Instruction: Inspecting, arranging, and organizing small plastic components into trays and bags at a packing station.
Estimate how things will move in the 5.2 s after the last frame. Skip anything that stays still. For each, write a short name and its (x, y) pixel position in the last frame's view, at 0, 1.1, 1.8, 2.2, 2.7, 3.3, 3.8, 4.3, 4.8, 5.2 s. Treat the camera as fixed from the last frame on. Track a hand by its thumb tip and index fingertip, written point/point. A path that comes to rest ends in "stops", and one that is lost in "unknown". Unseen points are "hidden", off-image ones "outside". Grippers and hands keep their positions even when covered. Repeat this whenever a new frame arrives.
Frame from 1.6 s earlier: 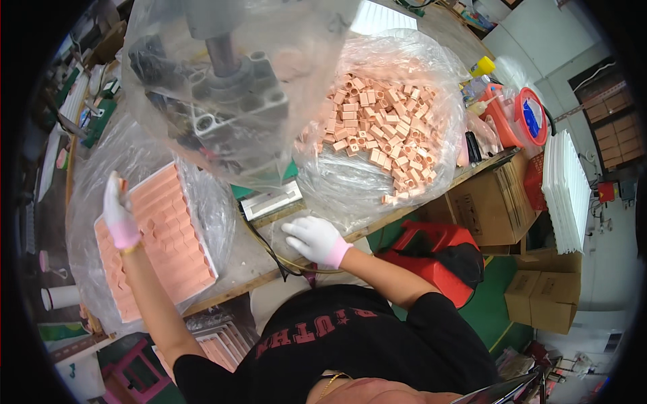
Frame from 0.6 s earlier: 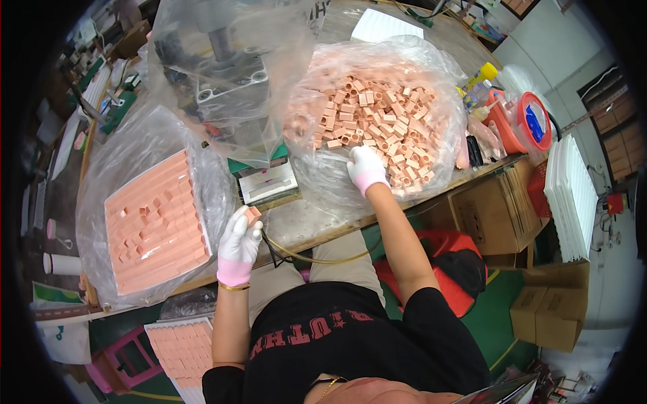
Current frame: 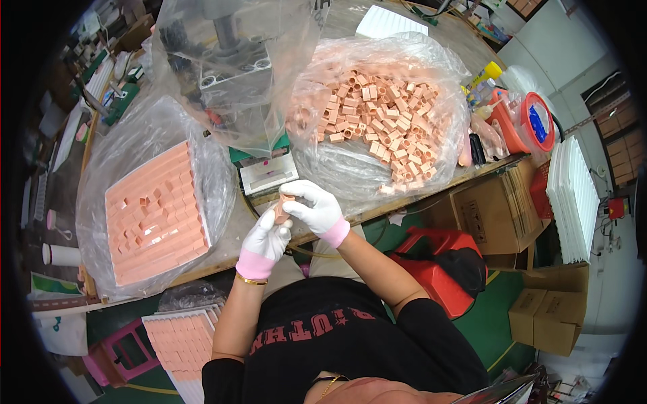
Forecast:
pink square plastic sleeve: (281, 215) (281, 219) (285, 226) (287, 197) (269, 165) (262, 166) stops
pink plastic tube insert: (286, 201) (282, 210) (284, 223) (287, 193) (269, 163) hidden hidden hidden hidden hidden
left hand: (268, 212)/(283, 200) (267, 214)/(284, 205) (272, 220)/(286, 218) (262, 219)/(261, 207) (238, 223)/(228, 212) (242, 225)/(232, 213) (243, 226)/(233, 212) (241, 226)/(231, 213) (184, 230)/(171, 219) (178, 232)/(165, 221)
right hand: (287, 208)/(282, 193) (286, 220)/(283, 198) (284, 235)/(277, 213) (292, 206)/(294, 197) (269, 172)/(272, 160) (313, 155)/(321, 135) (385, 164)/(397, 154) (384, 159)/(394, 147) (390, 163)/(395, 152) (372, 162)/(377, 148)

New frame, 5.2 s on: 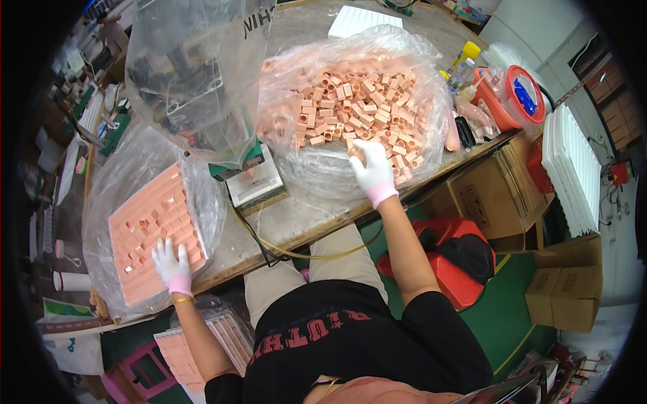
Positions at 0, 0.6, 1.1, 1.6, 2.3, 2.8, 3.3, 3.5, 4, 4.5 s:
pink plastic tube insert: (356, 154) (324, 188) (324, 189) (329, 184) (322, 191) (265, 224) (276, 214) (277, 208) (264, 204) (265, 166)
pink square plastic sleeve: hidden hidden hidden hidden (196, 262) (264, 235) (274, 225) (277, 221) (265, 210) (266, 167)
left hand: (179, 248)/(165, 239) (186, 258)/(173, 249) (179, 263)/(166, 255) (184, 273)/(175, 262) (197, 269)/(191, 254) (265, 243)/(263, 227) (272, 234)/(260, 208) (272, 230)/(261, 205) (261, 218)/(254, 197) (164, 226)/(147, 231)
right hand: (354, 159)/(357, 144) (323, 195)/(324, 179) (322, 194)/(323, 179) (326, 189)/(327, 170) (323, 195)/(323, 181) (269, 236)/(260, 216) (279, 225)/(270, 205) (281, 219)/(272, 200) (274, 220)/(265, 198) (260, 177)/(261, 163)

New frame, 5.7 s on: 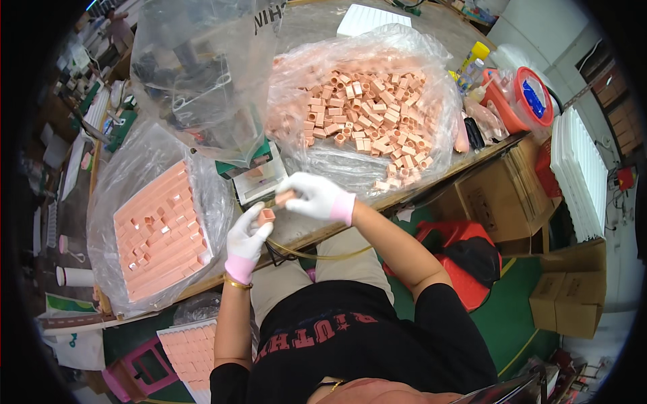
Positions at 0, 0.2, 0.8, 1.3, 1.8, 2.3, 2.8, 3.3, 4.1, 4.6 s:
pink square plastic sleeve: hidden hidden hidden hidden hidden (213, 202) (230, 216) (246, 221) hidden hidden
pink square plastic sleeve: (255, 174) (255, 174) (255, 174) (255, 174) (239, 178) (216, 192) (237, 206) (256, 214) hidden hidden
pink square plastic sleeve: (266, 216) (272, 220) (278, 226) (283, 213) (263, 169) (261, 169) (263, 181) (274, 206) hidden hidden
pink plastic tube insert: (285, 197) (285, 213) (284, 220) (285, 209) hidden hidden hidden hidden hidden hidden
left hand: (268, 226)/(260, 205) (276, 228)/(270, 207) (282, 236)/(271, 207) (282, 224)/(267, 194) (257, 176)/(248, 161) (227, 192)/(219, 183) (248, 204)/(246, 192) (266, 212)/(263, 198) (191, 362)/(184, 360) (213, 390)/(209, 390)
right hand: (290, 202)/(283, 189) (290, 218)/(278, 207) (289, 227)/(274, 209) (289, 219)/(286, 202) (262, 171)/(265, 156) (258, 170)/(260, 156) (267, 187)/(267, 172) (280, 208)/(275, 198) (314, 184)/(310, 178) (314, 179)/(310, 175)

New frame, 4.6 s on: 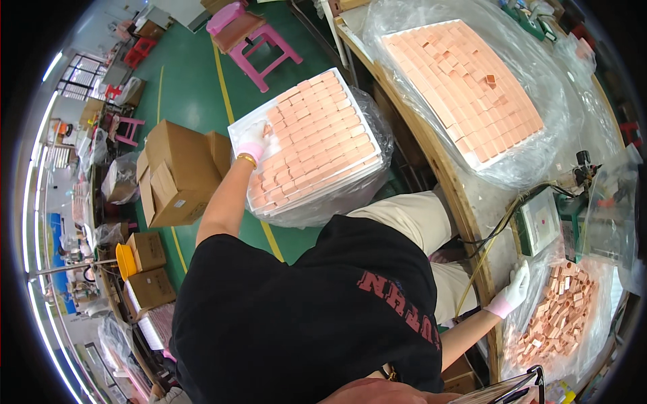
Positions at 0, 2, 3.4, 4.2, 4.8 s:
pink square plastic sleeve: hidden (487, 65) (522, 259) (545, 233) (541, 221)
pink plastic tube insert: hidden (545, 301) (520, 266) hidden hidden
left hand: (268, 135)/(265, 129) (489, 69)/(482, 60) (517, 236)/(519, 251) (505, 237)/(510, 245) (503, 167)/(506, 163)
right hand: (524, 268)/(524, 260) (538, 302)/(545, 304) (511, 263)/(529, 261) (533, 220)/(542, 224) (546, 291)/(556, 296)

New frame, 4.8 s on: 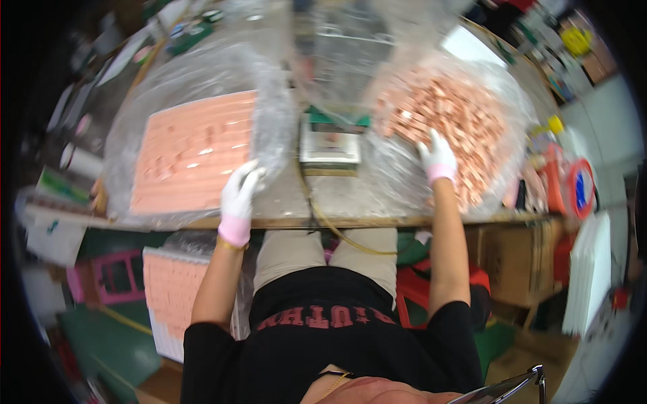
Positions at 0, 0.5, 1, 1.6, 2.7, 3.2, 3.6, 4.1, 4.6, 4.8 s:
pink square plastic sleeve: hidden hidden (319, 183) (340, 205) (352, 206) (355, 200) (349, 198) stops
pink plastic tube insert: hidden (410, 146) (343, 188) (342, 200) (350, 205) (352, 199) (347, 198) stops
left hand: (255, 171)/(258, 161) (226, 126)/(208, 128) (311, 189)/(313, 175) (334, 214)/(333, 191) (345, 199)/(348, 190) (293, 193)/(290, 181) (292, 199)/(288, 184) stops
right hand: (422, 144)/(434, 133) (407, 154)/(415, 140) (350, 195)/(351, 174) (350, 208)/(350, 188) (346, 214)/(352, 196) stops

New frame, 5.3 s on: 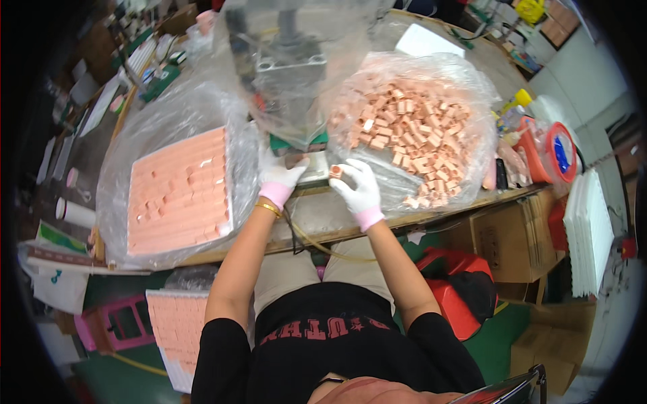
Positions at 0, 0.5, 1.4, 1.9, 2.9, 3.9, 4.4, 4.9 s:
pink square plastic sleeve: (294, 160) (272, 183) (251, 222) (231, 223) hidden (243, 182) (285, 197) (294, 156)
pink square plastic sleeve: (336, 172) (324, 167) (306, 158) (298, 160) (298, 160) (298, 160) (298, 160) hidden
pink plastic tube insert: (336, 170) (322, 165) hidden hidden hidden hidden hidden hidden
pink square plastic sleeve: hidden hidden hidden hidden hidden (264, 177) (301, 193) hidden
pink plastic tube insert: hidden hidden hidden hidden hidden (349, 179) (312, 188) (320, 152)
left hand: (300, 168)/(285, 146) (276, 191)/(272, 177) (260, 221)/(258, 212) (248, 214)/(249, 215) (217, 183)/(219, 177) (256, 186)/(253, 169) (305, 201)/(302, 181) (297, 154)/(290, 141)
right hand: (331, 185)/(339, 169) (321, 178)/(328, 163) (298, 162)/(305, 156) (362, 151)/(371, 134) (425, 161)/(435, 152) (356, 180)/(356, 163) (313, 198)/(312, 176) (308, 159)/(312, 144)

